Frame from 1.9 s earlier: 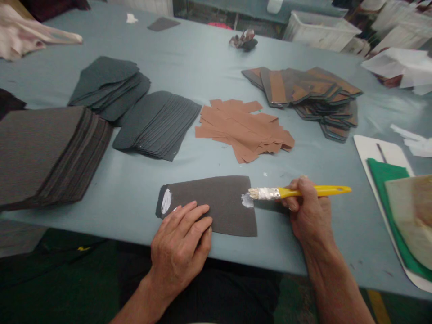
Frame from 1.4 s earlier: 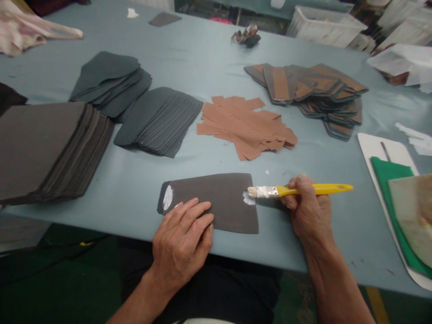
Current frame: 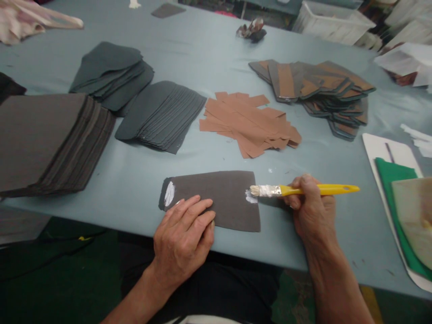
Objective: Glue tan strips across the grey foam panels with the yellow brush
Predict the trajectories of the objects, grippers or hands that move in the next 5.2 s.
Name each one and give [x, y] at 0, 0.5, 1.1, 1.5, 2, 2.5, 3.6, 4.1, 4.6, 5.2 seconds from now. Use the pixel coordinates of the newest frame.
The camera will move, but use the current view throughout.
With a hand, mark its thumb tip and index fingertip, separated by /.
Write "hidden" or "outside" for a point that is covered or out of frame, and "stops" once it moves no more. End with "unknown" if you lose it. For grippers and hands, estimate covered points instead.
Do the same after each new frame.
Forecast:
yellow-handled glue brush: [304, 190] [304, 190] [305, 192] [305, 192] [304, 191] [304, 191] [316, 193] [316, 190] [316, 188] [346, 188]
left hand: [207, 218]/[215, 216] [208, 218]/[215, 218] [208, 219]/[215, 217] [208, 219]/[215, 217] [208, 219]/[215, 217] [208, 219]/[215, 217] [192, 229]/[202, 225] unknown
right hand: [301, 173]/[293, 187] [301, 173]/[293, 188] [299, 174]/[292, 189] [299, 174]/[292, 189] [299, 175]/[292, 189] [300, 174]/[293, 188] [320, 178]/[319, 192] unknown

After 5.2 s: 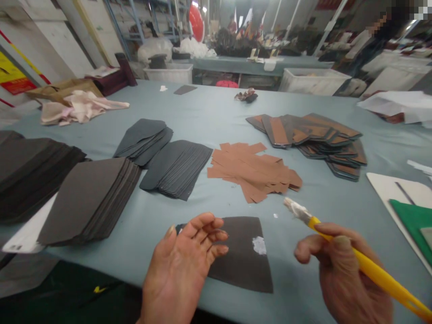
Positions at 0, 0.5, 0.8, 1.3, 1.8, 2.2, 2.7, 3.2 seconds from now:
yellow-handled glue brush: [344, 249] [260, 276] [252, 280] [249, 279] [257, 280] [254, 287] [247, 282] [256, 289]
left hand: [171, 221]/[210, 218] [159, 267]/[207, 239] [159, 279]/[209, 250] [152, 269]/[200, 250] [161, 256]/[202, 245] [156, 254]/[198, 241] [145, 262]/[192, 247] [131, 269]/[180, 253]
right hand: [337, 234]/[313, 229] [217, 280]/[230, 262] [215, 268]/[225, 270] [231, 260]/[227, 263] [236, 266]/[231, 261] [226, 271]/[223, 270] [222, 268]/[219, 278] [222, 278]/[227, 272]

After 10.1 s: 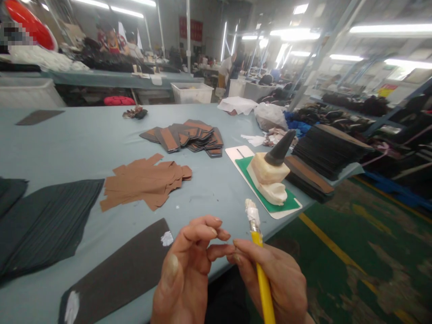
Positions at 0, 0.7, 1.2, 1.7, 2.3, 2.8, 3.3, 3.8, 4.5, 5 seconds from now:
yellow-handled glue brush: [261, 262] [267, 266] [267, 267] [276, 266] [318, 284] [256, 237] [215, 205] [201, 192] stops
left hand: [177, 250]/[213, 241] [188, 217]/[215, 228] [198, 219]/[218, 230] [209, 222]/[230, 237] [223, 233]/[237, 245] [207, 243]/[212, 253] [118, 233]/[130, 261] [137, 171]/[132, 169] [163, 179]/[160, 173] [159, 172]/[155, 169]
right hand: [241, 254]/[234, 248] [248, 256]/[239, 256] [252, 254]/[251, 266] [263, 249]/[259, 258] [303, 269]/[292, 264] unknown

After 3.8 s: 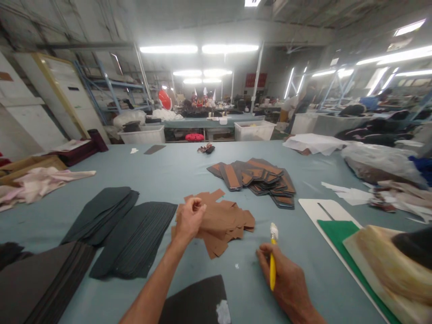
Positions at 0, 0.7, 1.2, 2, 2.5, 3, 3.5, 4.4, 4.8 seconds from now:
yellow-handled glue brush: [273, 257] [271, 255] [274, 254] [279, 251] [264, 250] [253, 312] [241, 299] [248, 285] [277, 280]
tan strip: hidden [221, 210] [223, 207] [201, 183] [209, 253] [197, 311] [199, 313] outside [217, 318]
left hand: [205, 204]/[201, 200] [224, 216]/[222, 208] [222, 207]/[218, 203] [196, 170]/[199, 178] [194, 243]/[205, 251] [184, 309]/[194, 319] [190, 309]/outside [201, 301]/[198, 320] outside

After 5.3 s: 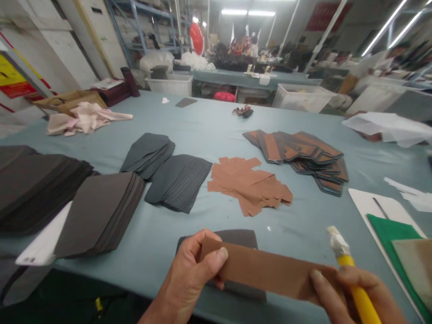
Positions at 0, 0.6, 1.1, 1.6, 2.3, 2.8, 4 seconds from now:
yellow-handled glue brush: [309, 267] [258, 281] [216, 271] [214, 252] [215, 246] stops
tan strip: [269, 271] [228, 304] [197, 294] [201, 270] [208, 259] [209, 257] [209, 254]
left hand: [227, 250]/[218, 258] [225, 295]/[221, 306] [184, 279]/[188, 302] [179, 275]/[179, 264] [173, 266]/[176, 255] [173, 268]/[177, 258] [180, 265]/[187, 251]

